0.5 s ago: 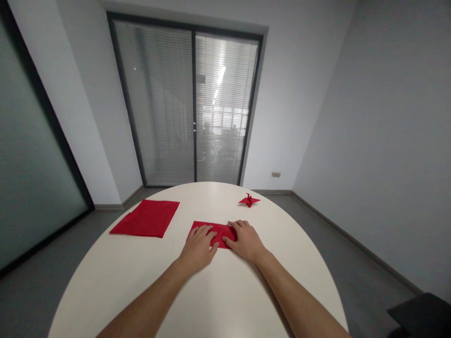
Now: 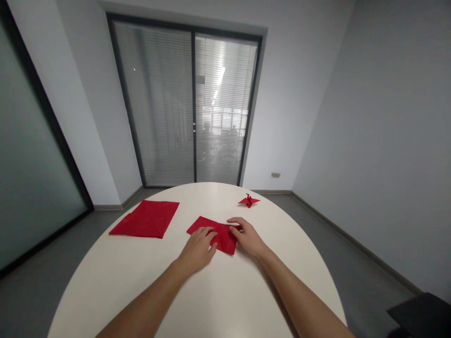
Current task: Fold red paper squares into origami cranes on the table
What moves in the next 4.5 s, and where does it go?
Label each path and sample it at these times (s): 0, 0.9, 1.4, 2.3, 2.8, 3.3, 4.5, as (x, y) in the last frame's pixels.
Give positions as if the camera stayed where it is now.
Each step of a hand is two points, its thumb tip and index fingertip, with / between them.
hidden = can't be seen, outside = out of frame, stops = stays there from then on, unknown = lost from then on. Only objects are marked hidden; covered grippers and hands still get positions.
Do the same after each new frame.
left hand: (216, 242)/(218, 232) (216, 247)/(218, 238) (214, 237)/(214, 241) (213, 244)/(218, 223) (214, 243)/(221, 230) (213, 242)/(215, 229) (210, 242)/(217, 232)
right hand: (232, 227)/(227, 222) (233, 231)/(230, 233) (229, 237)/(223, 231) (226, 235)/(227, 218) (217, 243)/(215, 227) (224, 240)/(224, 222) (226, 241)/(214, 235)

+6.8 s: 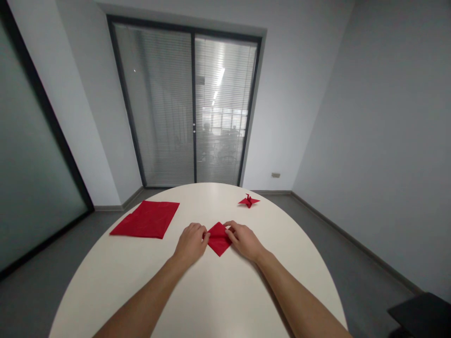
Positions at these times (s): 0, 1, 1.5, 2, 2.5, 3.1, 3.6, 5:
folded red origami paper: (219, 238) (215, 240) (218, 240) (219, 242) (228, 235) (229, 229) (226, 237) (226, 237)
left hand: (207, 233)/(207, 238) (207, 234)/(208, 234) (211, 239)/(217, 236) (209, 233)/(213, 235) (204, 227)/(209, 224) (201, 220)/(203, 217) (202, 228)/(203, 223) (221, 251)/(225, 236)
right hand: (228, 230)/(224, 227) (212, 250)/(211, 231) (222, 244)/(217, 229) (223, 244)/(219, 227) (233, 224)/(229, 218) (236, 218)/(232, 216) (236, 224)/(235, 220) (230, 235)/(231, 221)

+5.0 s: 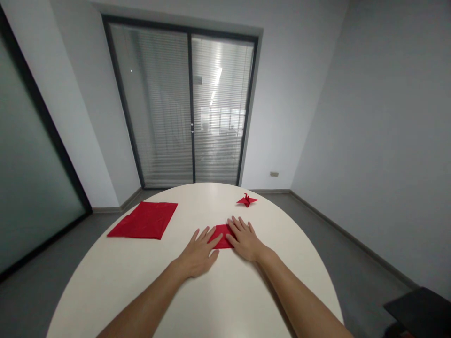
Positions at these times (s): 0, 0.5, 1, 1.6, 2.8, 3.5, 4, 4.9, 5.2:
folded red origami paper: (223, 237) (224, 236) (225, 236) (222, 237) (217, 239) (215, 238) (215, 243) (221, 246) (220, 245)
left hand: (218, 251)/(222, 235) (220, 248)/(221, 234) (220, 250)/(221, 235) (216, 246)/(219, 234) (215, 250)/(218, 231) (213, 247)/(216, 229) (212, 239)/(217, 237) (217, 250)/(220, 233) (216, 250)/(218, 232)
right hand: (227, 234)/(228, 221) (232, 234)/(231, 222) (233, 231)/(232, 211) (228, 231)/(223, 220) (222, 244)/(213, 230) (220, 245)/(216, 230) (220, 243)/(213, 232) (219, 242)/(222, 227) (222, 238)/(227, 224)

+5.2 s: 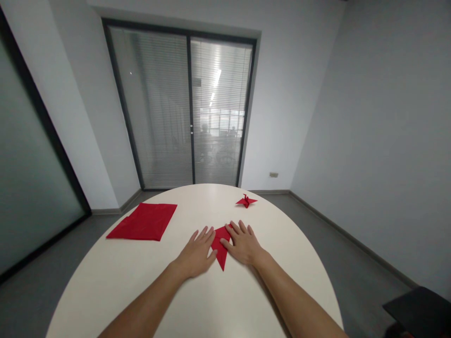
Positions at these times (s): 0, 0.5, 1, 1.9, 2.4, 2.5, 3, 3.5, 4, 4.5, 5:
folded red origami paper: (220, 245) (217, 244) (216, 237) (217, 236) (216, 236) (216, 236) (217, 235) (213, 234) stops
left hand: (216, 250)/(217, 232) (212, 246)/(213, 231) (218, 243)/(219, 231) (213, 242)/(218, 236) (215, 242)/(218, 239) (215, 241)/(216, 240) (208, 233)/(212, 233) (202, 227)/(207, 222) (202, 226)/(207, 222) (208, 224)/(209, 223) (208, 224)/(209, 222)
right hand: (222, 239)/(226, 224) (222, 240)/(222, 226) (227, 243)/(220, 229) (223, 237)/(220, 233) (220, 235)/(220, 238) (220, 235)/(220, 238) (225, 233)/(223, 223) (224, 234)/(224, 212) (229, 228)/(222, 213) (226, 228)/(221, 226) (226, 228)/(223, 229)

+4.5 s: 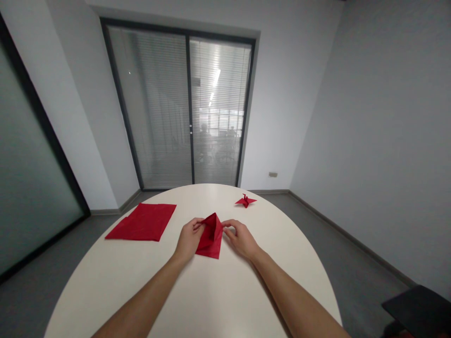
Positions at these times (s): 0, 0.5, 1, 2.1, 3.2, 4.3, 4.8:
left hand: (207, 224)/(208, 223) (207, 224)/(208, 223) (203, 228)/(205, 224) (208, 231)/(212, 224) (209, 241)/(211, 230) (215, 248)/(219, 236) (217, 253)/(220, 235)
right hand: (225, 228)/(220, 226) (225, 229)/(223, 229) (225, 229)/(220, 229) (224, 228)/(220, 225) (221, 248)/(214, 233) (229, 235)/(221, 228) (235, 237)/(220, 228)

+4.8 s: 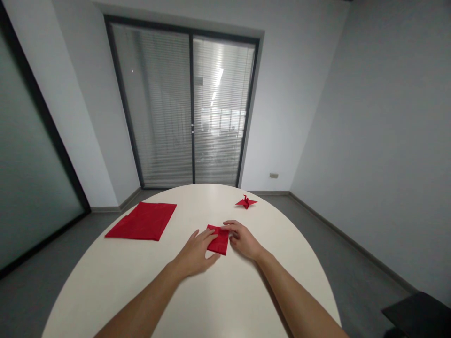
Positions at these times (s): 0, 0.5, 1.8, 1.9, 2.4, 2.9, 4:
folded red origami paper: (219, 239) (218, 230) (215, 239) (215, 238) (214, 234) (216, 238) (220, 237)
left hand: (217, 255)/(220, 237) (211, 235)/(213, 236) (208, 236)/(211, 233) (211, 242)/(217, 236) (211, 243)/(213, 237) (212, 243)/(213, 241) (212, 245)/(220, 241)
right hand: (235, 239)/(220, 230) (227, 229)/(224, 230) (221, 243)/(215, 238) (222, 242)/(215, 236) (222, 247)/(217, 237) (224, 236)/(223, 241) (230, 234)/(224, 233)

